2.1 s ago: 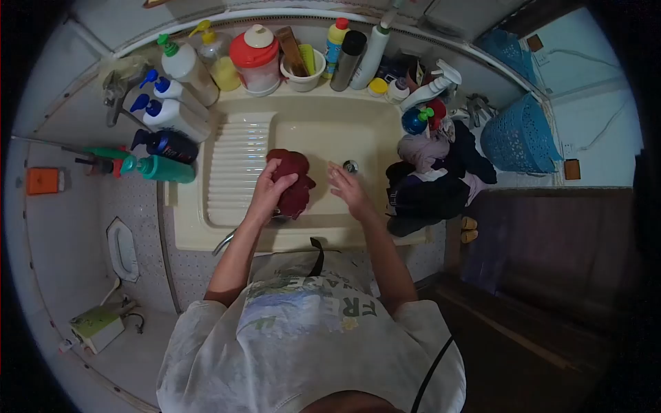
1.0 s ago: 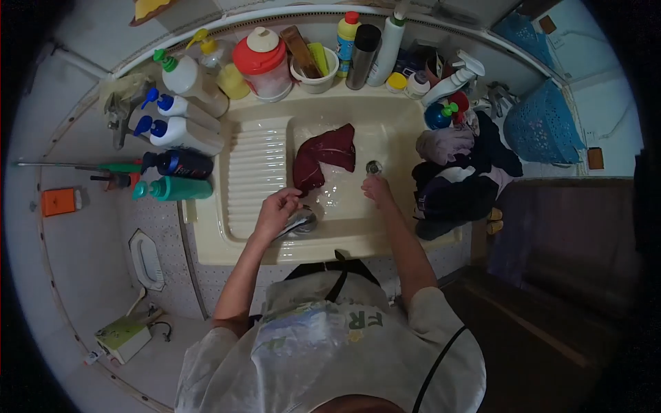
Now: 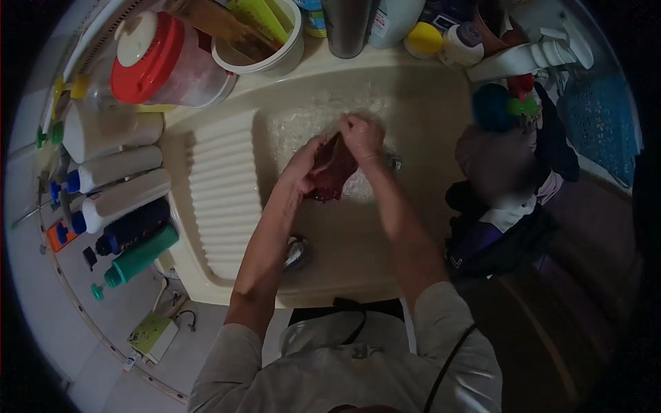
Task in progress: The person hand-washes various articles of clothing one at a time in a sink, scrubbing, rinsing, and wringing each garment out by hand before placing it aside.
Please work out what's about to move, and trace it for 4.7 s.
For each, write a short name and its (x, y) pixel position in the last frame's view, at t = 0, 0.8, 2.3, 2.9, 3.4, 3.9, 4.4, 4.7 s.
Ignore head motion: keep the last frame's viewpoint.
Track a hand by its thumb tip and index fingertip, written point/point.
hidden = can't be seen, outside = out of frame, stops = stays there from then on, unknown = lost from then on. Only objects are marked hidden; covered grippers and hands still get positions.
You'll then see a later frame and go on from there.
dark red garment: (332, 168) (227, 180) (215, 205) (223, 193) (225, 198) (229, 197) (254, 167) (345, 162)
left hand: (318, 134)/(336, 142) (272, 189)/(258, 173) (240, 218)/(207, 201) (194, 205)/(191, 195) (235, 229)/(203, 210) (236, 223)/(216, 203) (264, 227)/(251, 199) (319, 145)/(312, 135)
right hand: (344, 119)/(348, 125) (210, 166)/(221, 159) (215, 222)/(225, 216) (333, 125)/(323, 123) (195, 172)/(199, 158) (185, 179)/(189, 168) (257, 113)/(256, 115) (377, 130)/(382, 127)

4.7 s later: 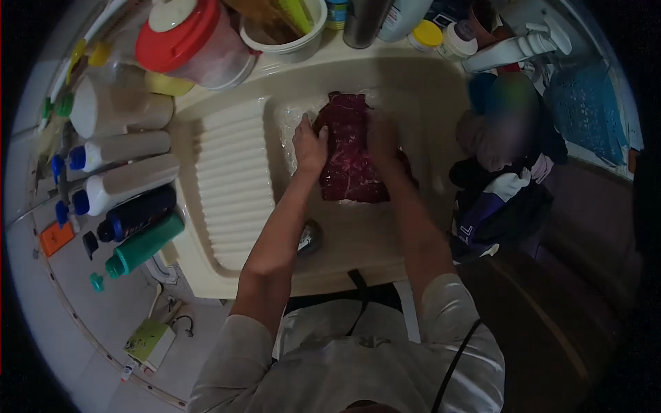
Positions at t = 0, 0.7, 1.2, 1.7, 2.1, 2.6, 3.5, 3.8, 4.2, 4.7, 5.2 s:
dark red garment: (349, 150) (334, 162) (338, 152) (335, 149) (343, 143) (341, 165) (358, 131) (344, 129) (347, 142) (346, 158) (339, 223)
left hand: (327, 132)/(320, 123) (317, 129)/(329, 131) (313, 118)/(299, 115) (313, 114)/(327, 124) (318, 194)/(310, 193) (308, 134)/(296, 116) (267, 105)/(253, 107) (290, 139)/(289, 141) (302, 153)/(305, 150) (285, 166)/(293, 159) (263, 253)/(273, 227)
right hand: (379, 119)/(383, 117) (327, 117)/(331, 121) (366, 120)/(376, 111) (358, 99)/(362, 110) (404, 154)/(406, 156) (373, 119)/(380, 112) (442, 117)/(456, 92) (396, 144)/(396, 134) (376, 166)/(379, 157) (398, 169)/(391, 167) (418, 218)/(404, 203)

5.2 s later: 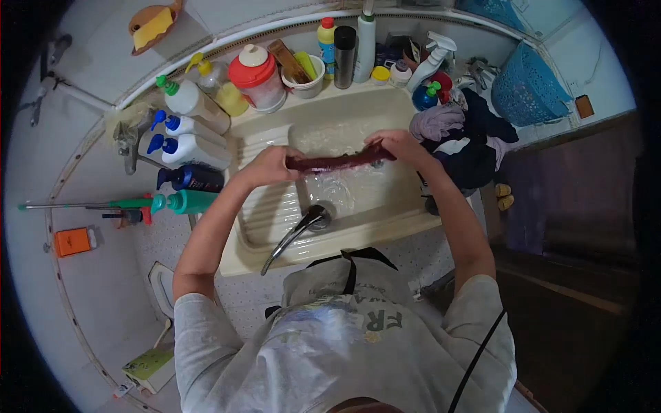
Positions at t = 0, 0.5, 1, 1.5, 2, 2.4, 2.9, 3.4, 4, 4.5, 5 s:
dark red garment: (339, 161) (360, 179) (342, 162) (359, 168) (343, 195) (332, 170) (357, 158) (350, 172) (350, 154) (343, 121) (356, 142)
left hand: (299, 171)/(304, 161) (348, 173)/(350, 163) (332, 191)/(316, 149) (344, 166)/(343, 138) (332, 184)/(328, 158) (302, 152)/(337, 153) (324, 137)/(364, 132) (357, 158)/(343, 152) (329, 131)/(348, 124) (336, 136)/(342, 132) (321, 125)/(338, 130)
right hand: (380, 148)/(371, 144) (354, 189)/(357, 154) (356, 158)/(340, 151) (393, 168)/(398, 135) (339, 189)/(337, 149) (351, 187)/(333, 170) (361, 137)/(355, 109) (338, 124)/(340, 123) (367, 110)/(353, 109) (343, 88)/(346, 101) (393, 98)/(390, 117)

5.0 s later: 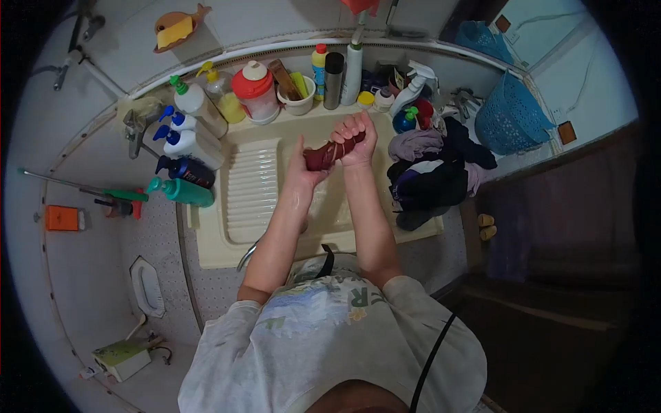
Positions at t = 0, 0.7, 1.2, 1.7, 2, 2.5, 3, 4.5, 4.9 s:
dark red garment: (330, 152) (333, 171) (323, 170) (368, 191) (498, 131) hidden hidden hidden hidden
lilac garment: (416, 145) (416, 145) (416, 145) (416, 145) (416, 145) (416, 145) (438, 134) (321, 178) (321, 178)
round blue bottle with green pump: (405, 121) (405, 121) (405, 121) (405, 121) (405, 121) (405, 121) (405, 121) (364, 152) hidden
left hand: (303, 136)/(317, 142) (345, 172)/(337, 174) (309, 147)/(309, 155) (291, 187)/(299, 190) (293, 192)/(301, 194) (290, 201)/(297, 203) (287, 199)/(294, 201) (310, 189)/(305, 181) (287, 212)/(288, 208)
right hand: (364, 114)/(359, 130) (326, 141)/(335, 150) (324, 147)/(322, 152) (386, 189)/(384, 189) (524, 129)/(515, 127) (455, 105)/(452, 110) (477, 115)/(473, 116) (356, 167)/(359, 162) (360, 173)/(369, 161)

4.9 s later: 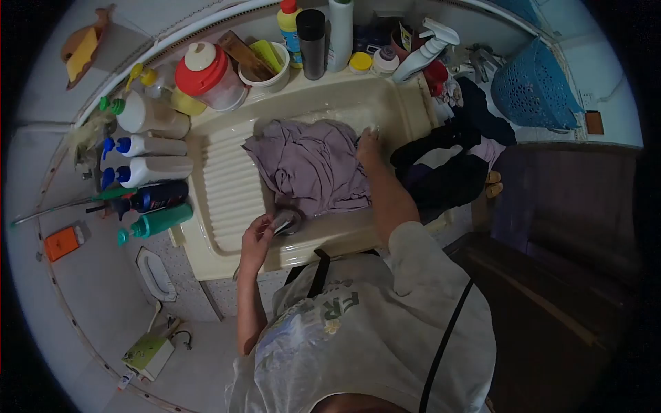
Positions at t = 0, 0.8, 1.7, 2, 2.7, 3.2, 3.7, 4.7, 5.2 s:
lilac garment: (310, 168) (310, 168) (310, 168) (309, 163) (305, 154) (308, 155) (282, 168) (236, 165) (232, 157)
left hand: (273, 225)/(274, 218) (281, 237)/(282, 227) (296, 225)/(295, 214) (282, 153)/(267, 139) (290, 129)/(304, 124) (305, 163)/(292, 142) (266, 154)/(274, 145) (220, 145)/(209, 147) (217, 143)/(210, 145)
right hand: (358, 148)/(368, 133) (403, 113)/(385, 95) (375, 120)/(369, 105) (331, 139)/(341, 130) (267, 180)/(269, 167) (312, 146)/(319, 131) (259, 166)/(252, 164) (228, 140)/(239, 127) (220, 137)/(226, 131)

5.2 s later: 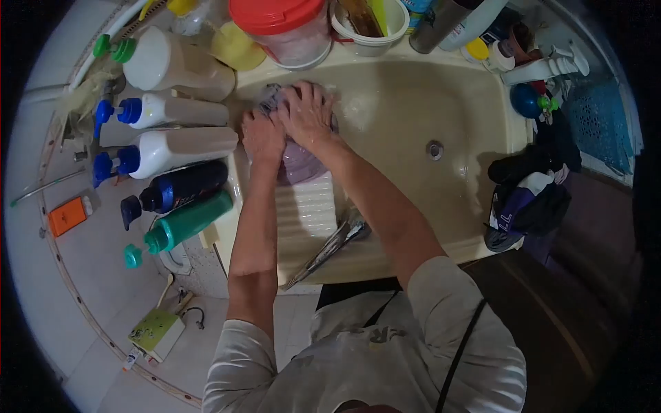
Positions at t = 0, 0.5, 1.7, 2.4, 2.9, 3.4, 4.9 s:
lilac garment: (294, 134) (292, 123) (410, 153) (401, 157) (409, 133) (395, 142) (475, 223)
left hand: (273, 111)/(260, 113) (270, 106)/(261, 112) (366, 141)/(357, 127) (364, 149)/(363, 140) (359, 114)/(362, 118) (353, 105)/(358, 106) (430, 129)/(432, 108)
right hand: (282, 105)/(289, 96) (283, 101)/(287, 98) (444, 123)/(451, 119) (413, 158)/(420, 150) (447, 103)/(448, 101) (426, 115)/(432, 116) (515, 198)/(547, 141)

